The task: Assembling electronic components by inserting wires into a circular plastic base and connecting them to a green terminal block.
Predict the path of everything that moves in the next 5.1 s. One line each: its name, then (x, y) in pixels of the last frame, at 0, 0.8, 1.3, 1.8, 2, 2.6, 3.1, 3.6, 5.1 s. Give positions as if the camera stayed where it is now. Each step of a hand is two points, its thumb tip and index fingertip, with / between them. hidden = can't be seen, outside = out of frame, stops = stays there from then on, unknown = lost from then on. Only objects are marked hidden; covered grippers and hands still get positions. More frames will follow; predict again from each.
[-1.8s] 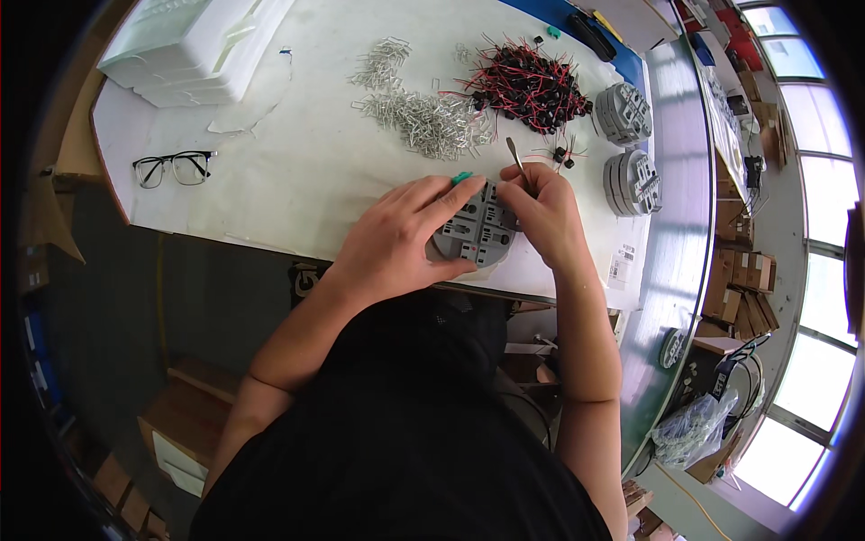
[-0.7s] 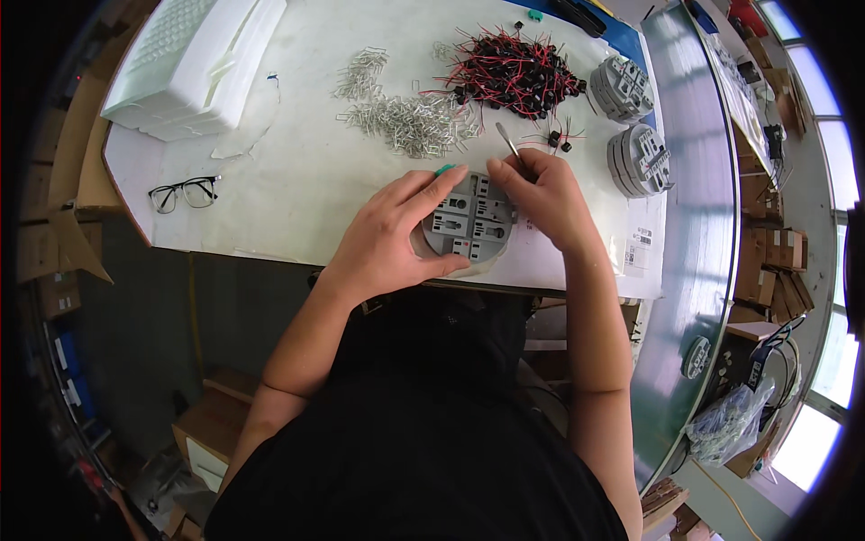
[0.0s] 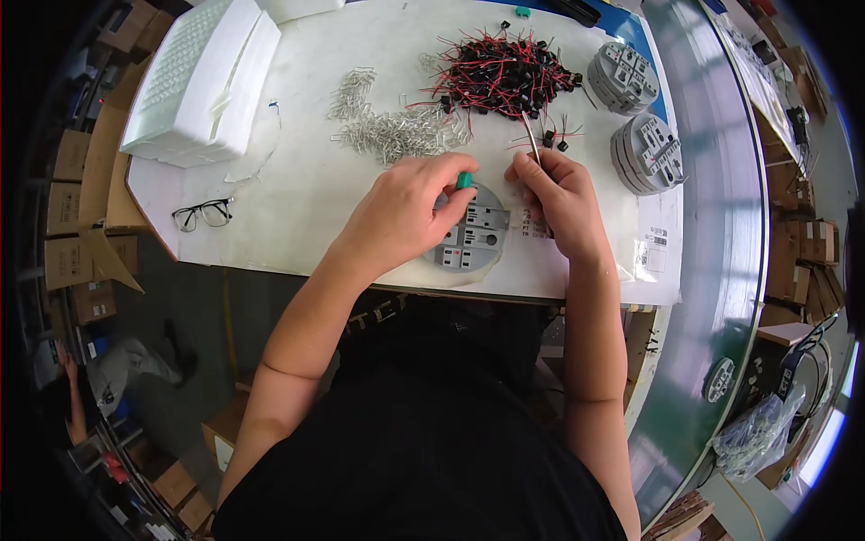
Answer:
round gray plastic base: (468, 230) (462, 224) (462, 224) (467, 224) (467, 226) (464, 226) (465, 243) (451, 235) (449, 228)
green terminal block: (464, 180) (472, 191) (472, 191) (472, 191) (472, 191) (472, 191) (439, 197) (489, 230) hidden
thin metal tool: (532, 143) (618, 145) (538, 222) (514, 227) (502, 229) (548, 235) (641, 232) (478, 236) (465, 238)
black component with red wires: (562, 145) (587, 159) (480, 238) (488, 232) (489, 237) hidden hidden hidden hidden
left hand: (469, 193)/(471, 173) (477, 205)/(472, 163) (468, 240)/(469, 224) (460, 233)/(455, 227) (471, 234)/(465, 224) (478, 236)/(469, 215) (490, 276)/(498, 176) (458, 283)/(430, 176) (471, 282)/(444, 179)
right hand: (517, 155)/(510, 178) (578, 160)/(585, 155) (482, 252)/(484, 230) (514, 240)/(508, 219) (508, 247)/(503, 229) (526, 200)/(507, 241) (690, 211)/(617, 241) (484, 240)/(513, 252) (472, 243)/(500, 254)

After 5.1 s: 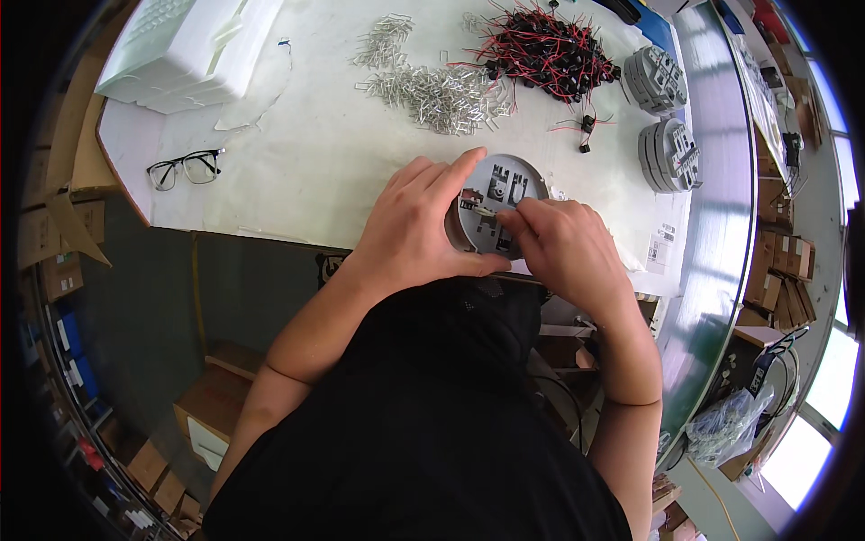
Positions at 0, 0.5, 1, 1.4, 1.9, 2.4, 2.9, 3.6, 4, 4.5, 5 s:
round gray plastic base: (499, 203) (500, 207) (498, 205) (501, 210) (738, 194) (745, 250) (739, 282) stops
round gray plastic base: (681, 154) (681, 154) (681, 154) (681, 154) (681, 154) (681, 154) (539, 191) (502, 194) (498, 200) (500, 202) (509, 200)
green terminal block: hidden hidden hidden hidden (429, 184) (435, 148) (454, 146) (495, 200) (492, 218) (488, 178) (484, 146)
thin metal tool: (495, 214) (491, 213) (482, 211) (489, 213) hidden hidden hidden (564, 232) (595, 239) (549, 215) (538, 219)
black component with red wires: (584, 147) (584, 147) (584, 147) (584, 147) (584, 147) (584, 147) (584, 147) (533, 210) (534, 228) (522, 213) (525, 215)
left hand: (498, 260)/(482, 148) (501, 264)/(480, 150) (500, 266)/(480, 151) (484, 257)/(472, 149) (441, 188)/(450, 173) (469, 221)/(458, 153) (486, 245)/(481, 145) (520, 232)/(520, 177) (514, 238)/(511, 230) (490, 211)/(480, 205) (509, 210)/(506, 155)
right hand: (504, 219)/(529, 233) (507, 220)/(531, 237) (501, 222)/(521, 235) (504, 220)/(524, 227) (710, 198)/(742, 195) (709, 183)/(702, 202) (584, 201)/(587, 211) (538, 212)/(549, 203) (522, 241)/(534, 219) (540, 221)/(536, 206) (543, 224)/(540, 207)

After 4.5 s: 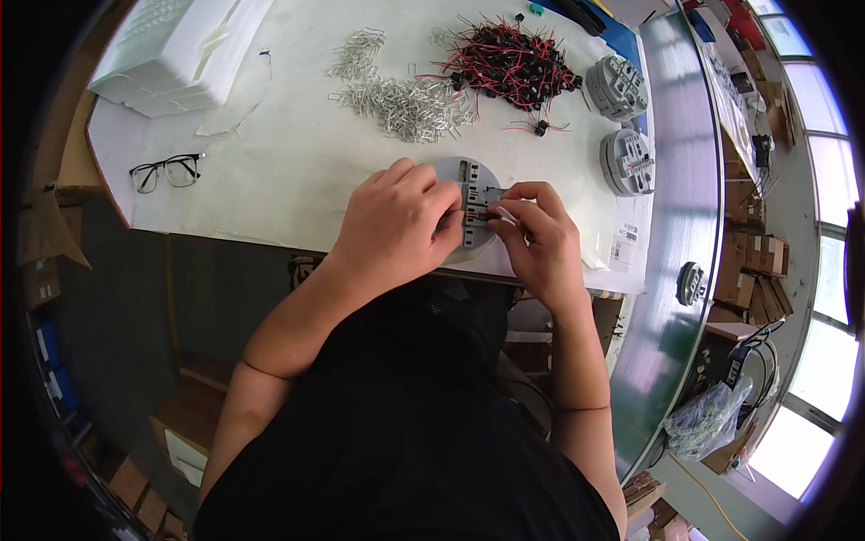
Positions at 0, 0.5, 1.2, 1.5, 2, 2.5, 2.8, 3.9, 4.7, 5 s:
green terminal block: (450, 183) (447, 153) (459, 144) (441, 168) (390, 179) (408, 175) (448, 155) (454, 163) (451, 166) (478, 172)
thin metal tool: (511, 218) (500, 222) (559, 200) (495, 108) (467, 120) (522, 101) (536, 137) (521, 150) (519, 147) (515, 143)
left hand: (453, 215)/(443, 209) (471, 213)/(467, 160) (479, 215)/(476, 153) (455, 219)/(452, 185) (405, 204)/(405, 195) (422, 204)/(426, 187) (463, 230)/(468, 154) (479, 243)/(474, 162) (459, 174)/(453, 158) (475, 178)/(477, 164)
right hand: (502, 224)/(498, 209) (505, 227)/(502, 210) (543, 180)/(513, 207) (481, 121)/(485, 122) (465, 145)/(476, 140) (493, 140)/(496, 129) (496, 166)/(497, 156) (493, 167)/(502, 177) (505, 155)/(499, 173) (504, 152)/(498, 171)

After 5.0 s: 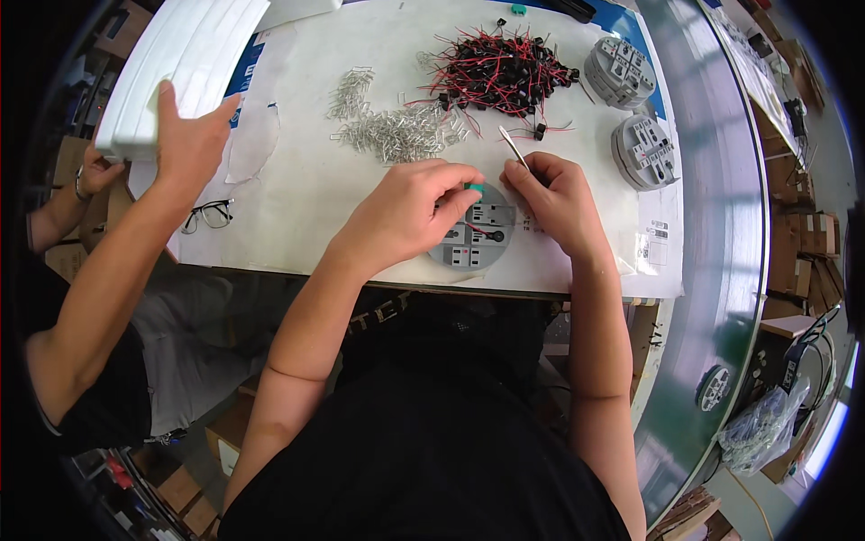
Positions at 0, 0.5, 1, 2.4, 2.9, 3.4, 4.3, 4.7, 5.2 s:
round gray plastic base: (473, 227) (483, 226) (482, 235) (441, 224) (437, 222) (429, 225) (699, 190) (737, 244) (733, 287)
green terminal block: (476, 188) (473, 191) hidden hidden hidden hidden hidden (409, 215) (410, 219)
thin metal tool: (518, 153) (513, 153) (511, 148) (474, 230) (465, 226) (463, 225) hidden hidden hidden
left hand: (474, 195)/(475, 180) (479, 202)/(479, 181) (487, 209)/(475, 189) (465, 278)/(436, 179) (466, 275)/(437, 179) (469, 278)/(438, 180) (438, 210)/(444, 187) (414, 218)/(417, 202) (419, 226)/(420, 204)
right hand: (506, 164)/(507, 183) (508, 165)/(507, 184) (510, 162)/(510, 182) (486, 235)/(513, 245) (475, 236)/(500, 246) (475, 232)/(501, 241) (607, 194)/(619, 171) (746, 241)/(754, 249) (628, 181)/(668, 143)

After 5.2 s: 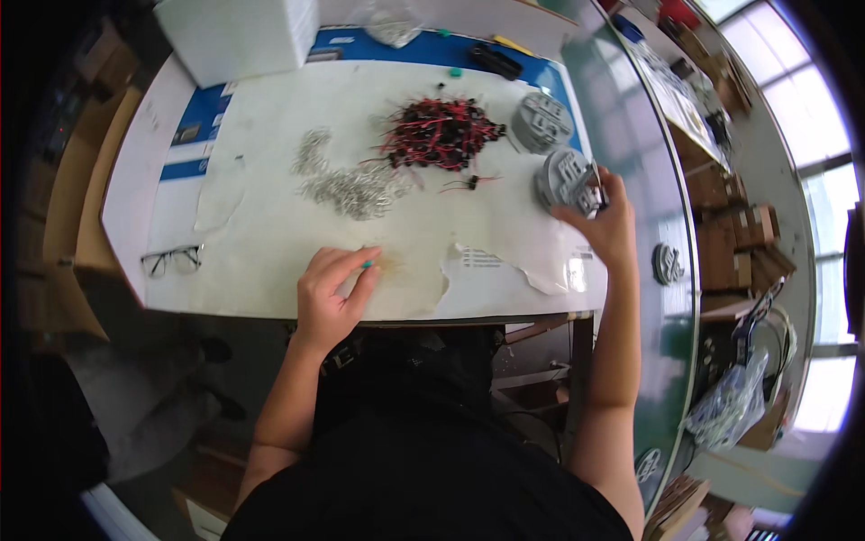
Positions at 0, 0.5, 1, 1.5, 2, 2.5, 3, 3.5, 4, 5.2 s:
round gray plastic base: (573, 183) (404, 276) (405, 268) (409, 270) (408, 269) (406, 268) (406, 268) (413, 265) (425, 269) (407, 275)
green terminal block: (366, 265) hidden hidden hidden hidden hidden hidden (392, 244) (421, 240) hidden
thin metal tool: hidden (424, 178) (470, 172) (495, 172) (479, 204) (441, 202) (447, 205) (451, 197) (466, 196) (523, 181)
left hand: (374, 271)/(374, 251) (411, 303)/(394, 230) (415, 306)/(402, 228) (417, 309)/(406, 233) unknown
right hand: (551, 215)/(585, 177) (423, 197)/(422, 183) (458, 202)/(457, 195) (478, 205)/(478, 196) (472, 220)/(478, 205) (438, 238)/(447, 235) (428, 236)/(447, 237) (428, 220)/(445, 238) (446, 208)/(450, 230) (488, 188)/(486, 174)

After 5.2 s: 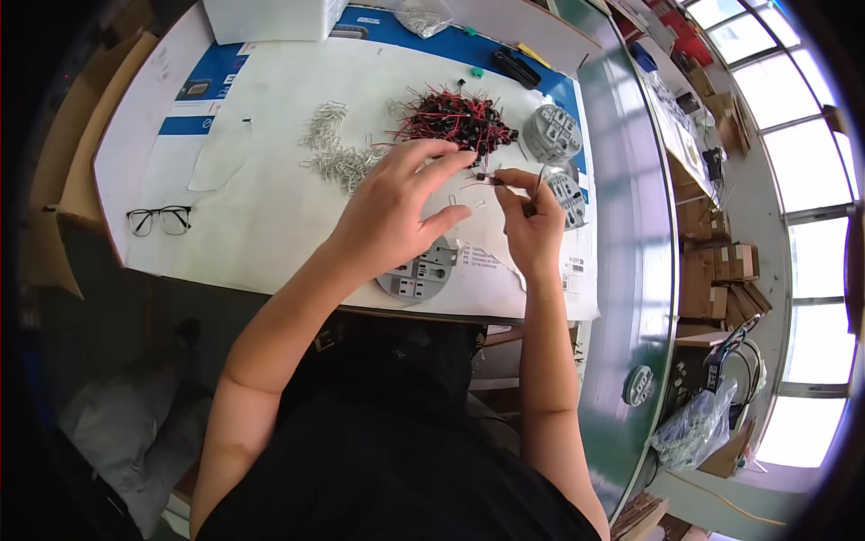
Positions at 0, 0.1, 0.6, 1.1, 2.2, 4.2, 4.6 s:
thin metal tool: (537, 188) (538, 195) (524, 217) (522, 233) (440, 298) (419, 265) (415, 262)
black component with red wires: (488, 179) (494, 180) (477, 180) (469, 226) hidden hidden hidden
left hand: (462, 206)/(473, 159) (479, 202)/(487, 160) (461, 185)/(462, 174) (451, 232)/(452, 219) (429, 268)/(424, 259) (424, 306)/(405, 215) (423, 306)/(406, 213)
right hand: (502, 189)/(502, 176) (499, 194)/(500, 181) (488, 203)/(493, 188) (463, 234)/(470, 216) (456, 287)/(453, 278) (426, 268)/(446, 284) (424, 263)/(447, 282)

